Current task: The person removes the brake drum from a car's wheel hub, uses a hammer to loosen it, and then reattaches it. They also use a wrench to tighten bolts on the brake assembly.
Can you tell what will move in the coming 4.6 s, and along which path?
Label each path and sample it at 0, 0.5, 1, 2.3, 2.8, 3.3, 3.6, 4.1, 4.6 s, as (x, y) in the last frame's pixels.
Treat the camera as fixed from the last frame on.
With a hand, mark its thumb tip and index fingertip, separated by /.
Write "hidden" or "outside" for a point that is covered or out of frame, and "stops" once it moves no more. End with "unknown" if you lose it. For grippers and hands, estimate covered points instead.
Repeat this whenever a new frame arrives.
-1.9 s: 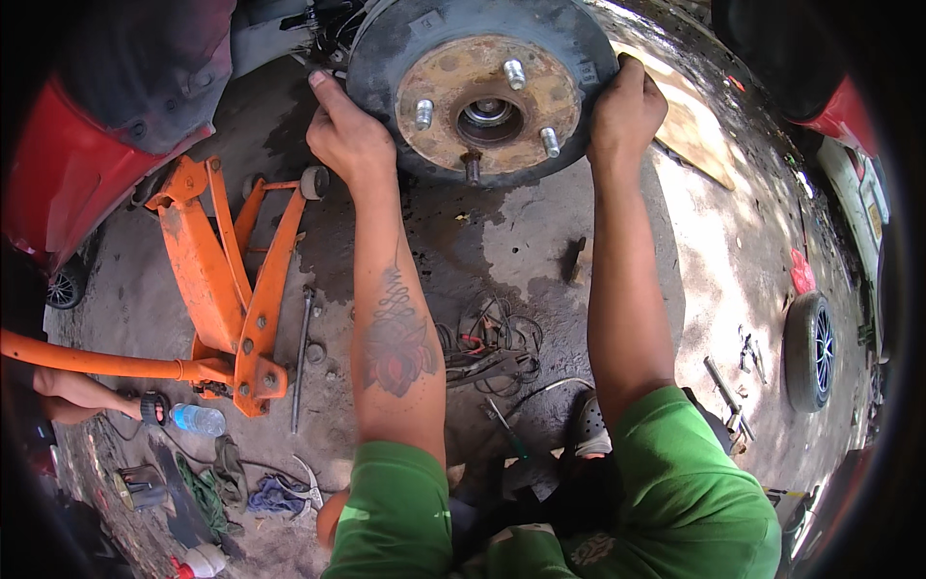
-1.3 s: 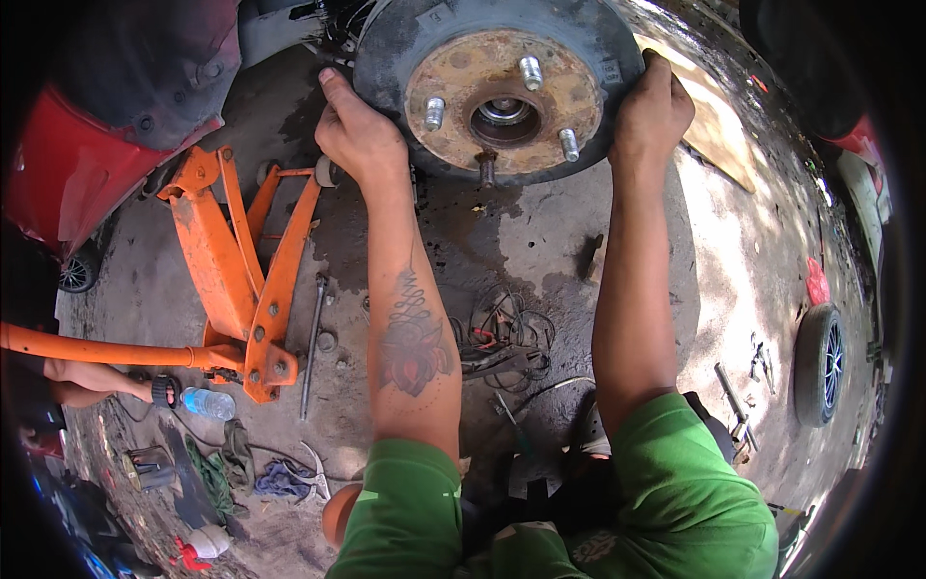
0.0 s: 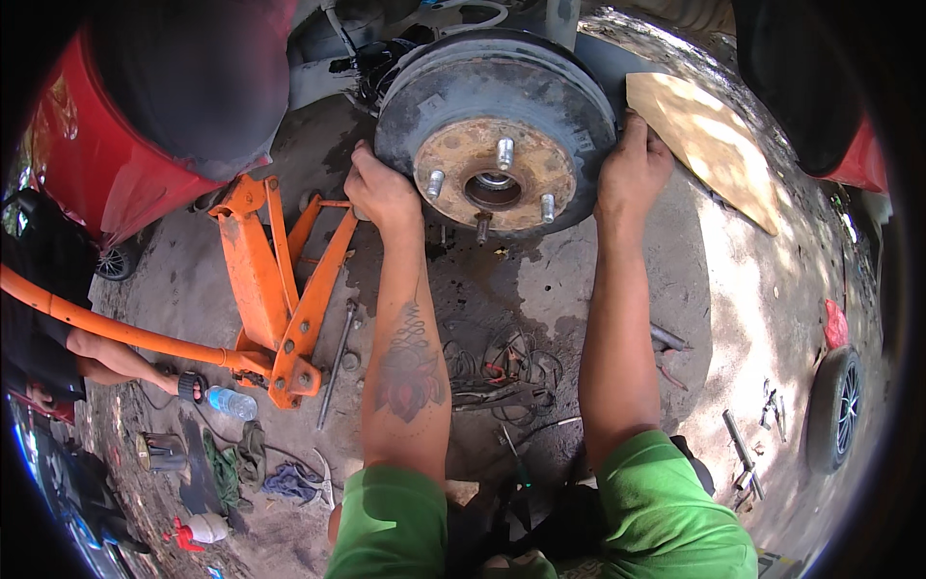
gray brake drum with rusty hub and studs: (495, 149) (496, 147) (494, 156) (541, 346) (617, 367) (591, 375) (568, 377) stops
left hand: (349, 145)/(381, 146) (352, 153)/(382, 142) (342, 172)/(371, 155) (490, 296)/(490, 302) (507, 179)/(482, 172) (383, 155)/(377, 143) (377, 142)/(394, 129) (371, 140)/(382, 125) (375, 142)/(393, 128)
right hand: (634, 113)/(620, 129) (636, 115)/(620, 142) (630, 117)/(616, 145) (563, 324)/(590, 354) (609, 356)/(636, 346) (545, 381)/(572, 367) (590, 249)/(622, 214) (544, 198)/(579, 145) (555, 210)/(556, 222)

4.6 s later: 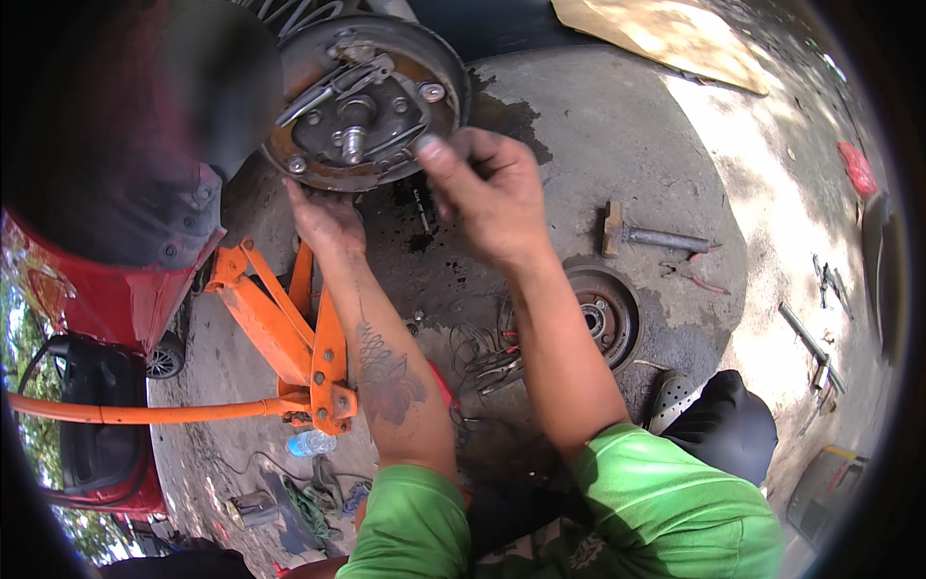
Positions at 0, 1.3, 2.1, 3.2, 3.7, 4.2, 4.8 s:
sledgehammer with metal pipe handle: (644, 236) (639, 237) (492, 258) (482, 232) (473, 227) (479, 228) (520, 213)
left hand: (284, 180)/(304, 157) (287, 185)/(303, 172) (301, 176)/(320, 165) stops
right hand: (412, 168)/(432, 177) (647, 252)/(645, 227) (488, 272)/(509, 269) (484, 247)/(505, 249) (480, 244)/(501, 245) (484, 246)/(512, 247) (522, 235)/(524, 212)

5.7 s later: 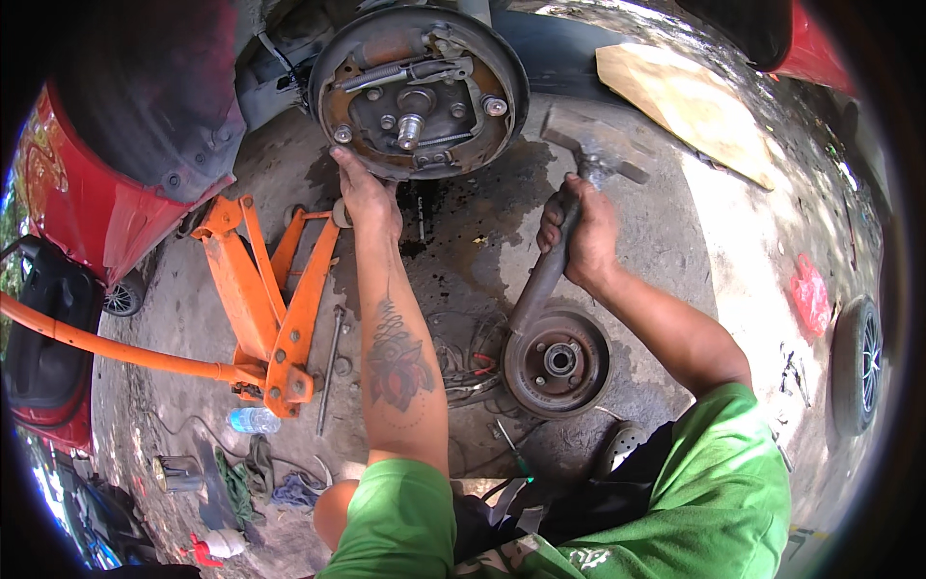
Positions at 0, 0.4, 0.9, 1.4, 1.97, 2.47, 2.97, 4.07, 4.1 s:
sledgehammer with metal pipe handle: (579, 195) (565, 194) (569, 221) (512, 271) (395, 263) (327, 214) (354, 235) (497, 261) (496, 255)
left hand: (331, 150)/(348, 142) (330, 152)/(350, 140) (332, 149)/(351, 138) (440, 251)/(470, 249) (405, 235)/(406, 236) (333, 191)/(339, 207) (360, 210)/(362, 215) (502, 227)/(502, 232) (501, 226)/(500, 232)
right hand: (574, 172)/(568, 196) (561, 179)/(559, 200) (554, 214)/(551, 222) (501, 290)/(503, 281) (468, 311)/(463, 284) (515, 260)/(515, 252) (523, 259)/(524, 253) (503, 307)/(516, 273) (502, 304)/(515, 269)

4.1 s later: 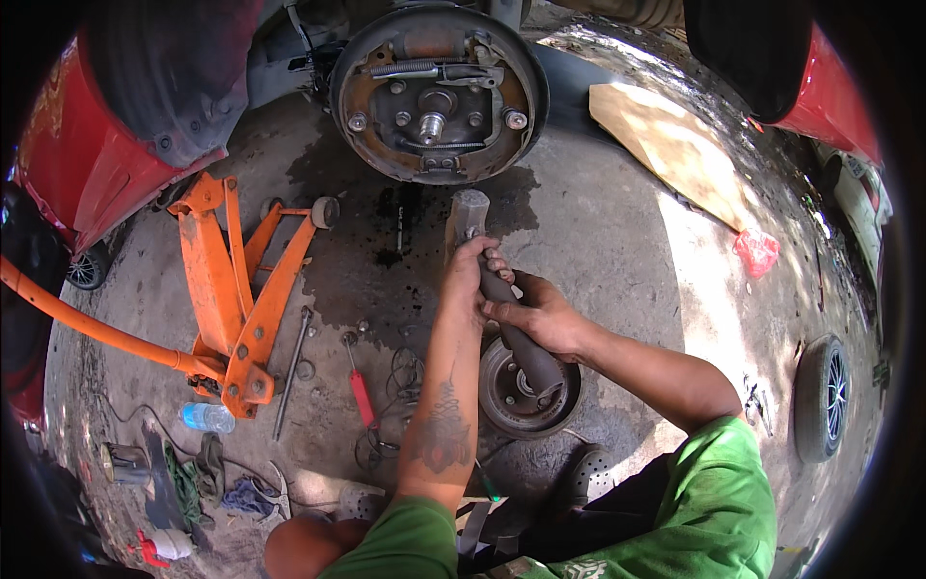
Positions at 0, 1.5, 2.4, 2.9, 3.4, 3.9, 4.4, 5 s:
gray brake drum with rusty hub and studs: (527, 388) (527, 388) (527, 388) (527, 388) (527, 388) (528, 382) (531, 365) (512, 325)
sledgehammer with metal pipe handle: (483, 268) (488, 241) (573, 219) (579, 222) (574, 267) (637, 337) (611, 334) (611, 334)
left hand: (491, 240)/(489, 246) (488, 238)/(484, 245) (557, 253)/(544, 241) (570, 232)/(552, 226) (576, 287)/(565, 258) (527, 443)/(531, 421) (552, 408)/(530, 393) (460, 300)/(457, 308)
right hand: (488, 316)/(500, 284) (480, 313)/(499, 291) (581, 227)/(541, 241) (579, 206)/(549, 219) (568, 225)/(552, 240) (622, 330)/(623, 327) (575, 336)/(575, 332) (557, 275)/(539, 287)

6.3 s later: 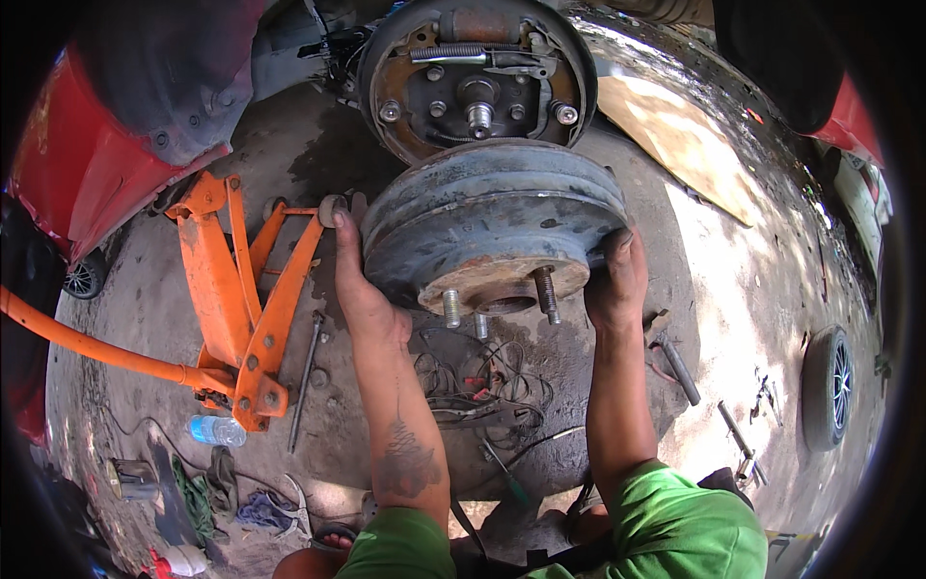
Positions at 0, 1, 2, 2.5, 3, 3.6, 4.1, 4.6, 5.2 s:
gray brake drum with rusty hub and studs: (495, 239) (468, 154) (479, 138) (477, 121) (480, 131) (483, 135) (482, 124) (479, 118) (488, 127)
left hand: (325, 209)/(367, 194) (348, 34)/(379, 28) (340, 19)/(335, 29) (297, 104)/(323, 84) (305, 141)/(343, 97) (327, 162)/(358, 127) (333, 106)/(358, 84) (299, 96)/(327, 93) (319, 144)/(342, 130)
right hand: (625, 231)/(599, 183) (630, 86)/(594, 70) (613, 110)/(595, 94) (610, 38)/(584, 55) (604, 101)/(598, 83) (608, 134)/(574, 119) (601, 113)/(592, 99) (564, 31)/(572, 33) (598, 83)/(590, 90)

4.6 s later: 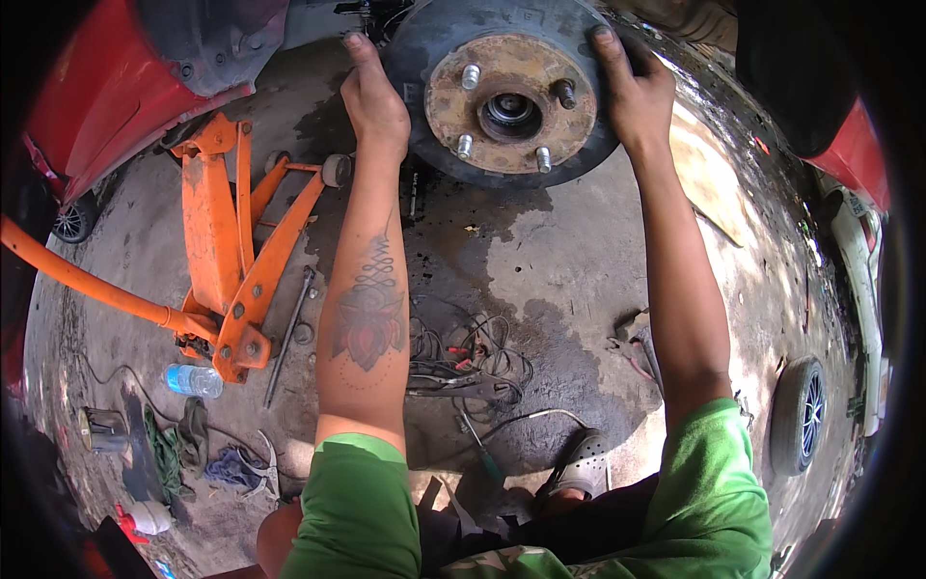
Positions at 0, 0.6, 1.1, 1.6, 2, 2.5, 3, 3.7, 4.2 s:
gray brake drum with rusty hub and studs: (508, 91) (516, 100) (515, 85) (508, 100) (534, 148) (509, 100) (535, 114) (506, 110) (495, 111)
left hand: (341, 43)/(361, 48) (352, 91)/(368, 86) (339, 137)/(396, 104) (390, 159)/(429, 134) (369, 195)/(413, 166) (389, 156)/(414, 168) (406, 354)/(399, 347) (517, 558)/(525, 546) outside
right hand: (599, 29)/(603, 32) (621, 80)/(610, 86) outside (520, 31)/(552, 3) (498, 45)/outside (518, 31)/outside (562, 53)/(575, 17) (546, 82)/(558, 20) (813, 416)/(813, 421)

